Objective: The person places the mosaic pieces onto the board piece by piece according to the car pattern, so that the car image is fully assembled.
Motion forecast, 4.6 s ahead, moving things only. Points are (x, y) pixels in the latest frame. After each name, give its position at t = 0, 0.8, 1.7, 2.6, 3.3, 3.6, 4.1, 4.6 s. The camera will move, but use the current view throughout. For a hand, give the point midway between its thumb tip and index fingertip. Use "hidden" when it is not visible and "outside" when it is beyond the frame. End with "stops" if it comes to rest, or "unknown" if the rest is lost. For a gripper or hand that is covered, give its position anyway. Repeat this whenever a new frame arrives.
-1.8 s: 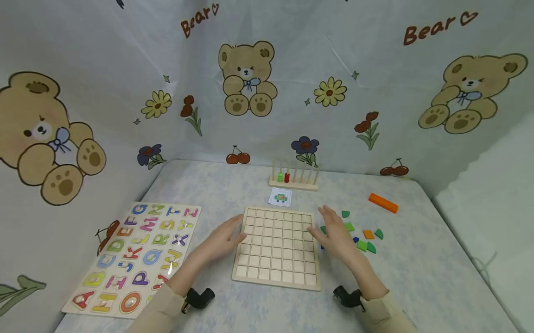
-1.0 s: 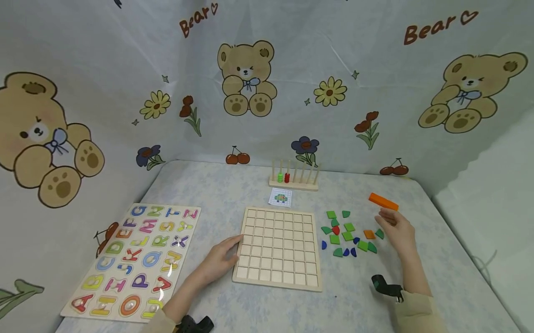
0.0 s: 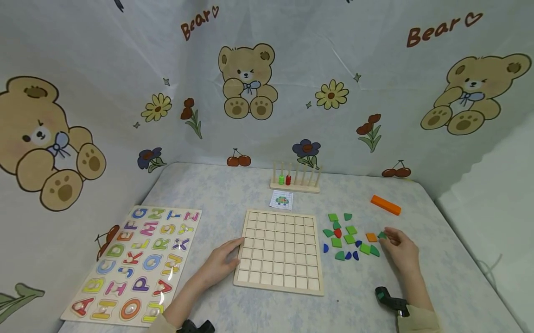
dark green quarter-circle tile: (382, 235) (383, 232) (350, 216) (302, 218) (292, 224) (291, 227) (290, 233) (289, 236)
right hand: (389, 233) (388, 232) (354, 215) (305, 218) (293, 223) (292, 228) (290, 234) (290, 235)

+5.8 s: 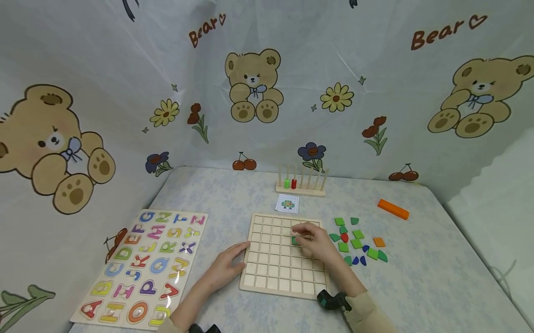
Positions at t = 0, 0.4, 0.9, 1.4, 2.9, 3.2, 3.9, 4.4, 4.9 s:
light green square tile: (340, 221) (340, 221) (340, 221) (340, 221) (341, 219) (339, 214) (319, 216) (300, 224) (292, 231)
left hand: (251, 254) (251, 254) (251, 254) (252, 251) (252, 248) (252, 248) (252, 245) stops
right hand: (298, 234) (325, 221) (348, 215) (348, 219) (347, 218) (345, 213) (326, 217) (307, 225) (298, 231)

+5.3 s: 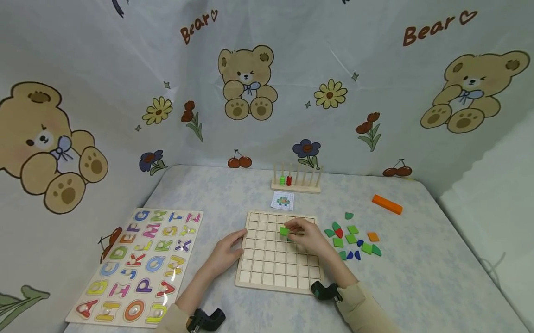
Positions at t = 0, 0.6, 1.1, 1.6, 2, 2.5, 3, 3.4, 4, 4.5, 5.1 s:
right hand: (290, 231) (286, 237) (286, 236) (288, 228) (313, 212) (339, 218) (342, 223) (341, 224) stops

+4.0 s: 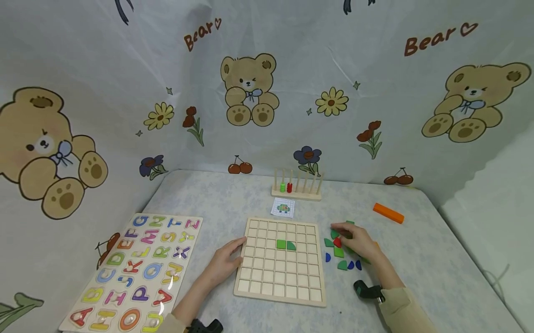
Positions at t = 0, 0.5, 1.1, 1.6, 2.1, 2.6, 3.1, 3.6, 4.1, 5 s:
dark green quarter-circle tile: (335, 234) (333, 235) (332, 234) (330, 224) (311, 224) (288, 227) (276, 228) (271, 236) (271, 242) (270, 243)
right hand: (339, 232) (338, 234) (339, 233) (337, 223) (317, 223) (294, 226) (281, 228) (276, 236) stops

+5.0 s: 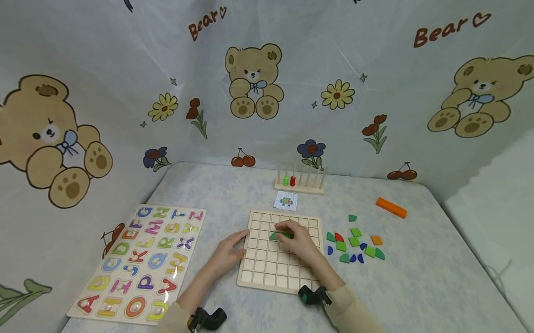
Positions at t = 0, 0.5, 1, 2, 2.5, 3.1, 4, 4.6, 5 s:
right hand: (279, 233) (310, 211) (355, 206) (361, 215) (356, 218) (353, 218) stops

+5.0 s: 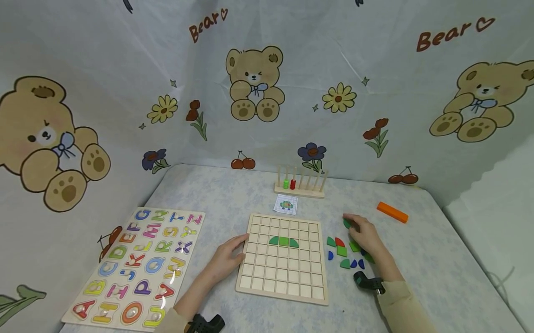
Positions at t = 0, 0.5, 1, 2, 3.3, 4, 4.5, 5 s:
dark green quarter-circle tile: (347, 223) (347, 223) (347, 224) (345, 225) (340, 216) (312, 219) (292, 225) (281, 230)
right hand: (352, 222) (349, 222) (351, 223) (350, 223) (347, 215) (319, 220) (298, 226) (285, 230)

